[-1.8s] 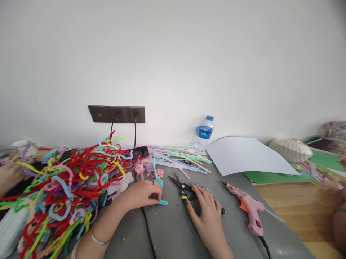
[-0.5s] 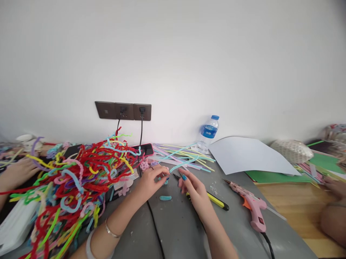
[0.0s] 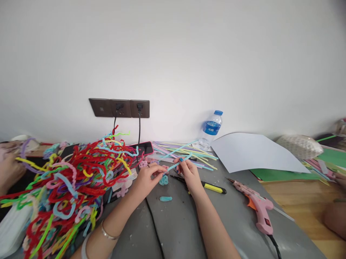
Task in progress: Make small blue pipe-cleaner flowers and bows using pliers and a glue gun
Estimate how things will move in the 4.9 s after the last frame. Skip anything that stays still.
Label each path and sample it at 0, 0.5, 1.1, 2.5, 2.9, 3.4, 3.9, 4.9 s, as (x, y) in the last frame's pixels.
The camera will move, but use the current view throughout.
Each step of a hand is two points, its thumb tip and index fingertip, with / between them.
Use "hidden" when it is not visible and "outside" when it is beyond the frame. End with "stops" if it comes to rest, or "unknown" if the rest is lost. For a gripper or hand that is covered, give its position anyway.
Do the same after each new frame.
short light-blue pipe cleaner: (177, 165) (168, 155) (170, 155) (176, 164) (178, 166) (176, 162) (178, 163) (168, 170)
left hand: (161, 172)/(167, 172) (153, 165)/(156, 165) (154, 166)/(156, 166) (158, 171)/(160, 171) (160, 172)/(162, 172) (159, 170)/(161, 170) (162, 169)/(162, 169) (166, 168)/(165, 171)
right hand: (180, 158)/(173, 164) (182, 173)/(177, 172) (179, 197)/(174, 198) (183, 192)/(179, 195) (181, 193)/(179, 201) (194, 182)/(189, 180) (174, 159)/(172, 164) (173, 166)/(171, 167)

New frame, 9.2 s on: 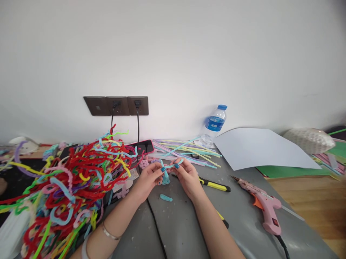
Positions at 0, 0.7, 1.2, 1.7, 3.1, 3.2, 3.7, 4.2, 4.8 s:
right hand: (176, 164)/(175, 164) (177, 163)/(174, 161) (176, 166)/(173, 162) (172, 166)/(167, 164) (169, 168)/(167, 168) (168, 168)/(166, 166) (168, 168)/(168, 168) (166, 171)/(167, 170) (168, 169)/(167, 168)

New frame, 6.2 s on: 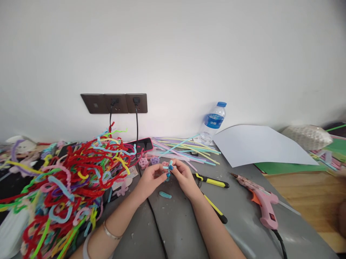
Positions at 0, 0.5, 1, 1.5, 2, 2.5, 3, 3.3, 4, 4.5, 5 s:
short light-blue pipe cleaner: (170, 167) (176, 160) (176, 160) (171, 164) (166, 167) (167, 167) (167, 166) (167, 166) (167, 166) (174, 160) (191, 159)
small oblong blue pipe-cleaner piece: (165, 195) (165, 195) (167, 197) (160, 165) (160, 163) (161, 162) (161, 162) (161, 161) (161, 162) (161, 165) (159, 164)
left hand: (170, 174)/(167, 174) (164, 185)/(167, 184) (157, 194)/(161, 197) (155, 169)/(156, 170) (154, 166)/(156, 168) (154, 166)/(157, 168) (154, 166)/(157, 168) (154, 166)/(157, 168) (153, 165)/(156, 167) (153, 168)/(155, 169) (151, 168)/(153, 169)
right hand: (170, 165)/(170, 169) (175, 161)/(175, 163) (175, 160)/(175, 161) (171, 163)/(171, 165) (165, 167)/(166, 169) (165, 167)/(166, 168) (165, 167)/(166, 167) (166, 167)/(166, 167) (166, 166)/(166, 166) (175, 159)/(173, 159) (190, 158)/(187, 154)

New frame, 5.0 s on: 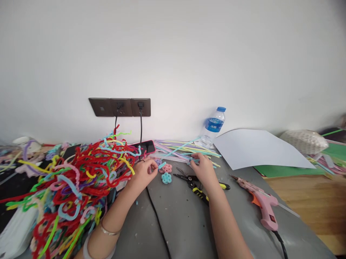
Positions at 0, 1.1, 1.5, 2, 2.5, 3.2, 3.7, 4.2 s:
small oblong blue pipe-cleaner piece: (162, 165) (170, 194) stops
long light-blue pipe cleaner: (181, 147) (218, 122) (168, 163) (160, 167) (181, 152) (174, 166) (178, 164) (181, 174)
left hand: (154, 169)/(156, 170) (166, 183)/(167, 183) (175, 180)/(174, 187) (165, 166)/(161, 175) (171, 174)/(165, 178) (172, 176)/(171, 182) (169, 169)/(161, 176) (161, 161)/(158, 169)
right hand: (192, 160)/(189, 156) (210, 113)/(199, 118) (163, 149)/(159, 157) (184, 160)/(188, 170) (177, 154)/(174, 157) (174, 164)/(172, 164) (174, 165)/(174, 165) (166, 172)/(167, 173)

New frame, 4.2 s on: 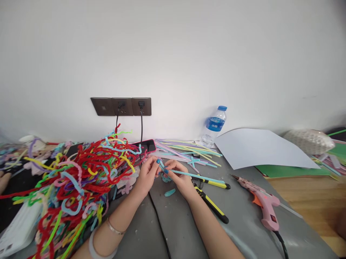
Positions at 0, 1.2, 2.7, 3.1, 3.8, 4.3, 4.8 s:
long light-blue pipe cleaner: (181, 173) (179, 166) (176, 165) (176, 165) (176, 164) (176, 166) (174, 166)
left hand: (161, 160)/(158, 167) (159, 162)/(158, 159) (165, 163)/(164, 163) (168, 167)/(167, 167) (163, 162)/(161, 161) stops
right hand: (166, 170)/(167, 172) (173, 164)/(174, 167) (172, 164)/(172, 164) (174, 165)/(173, 164) (174, 163)/(175, 164) (172, 165)/(173, 166) (176, 165)/(172, 166)

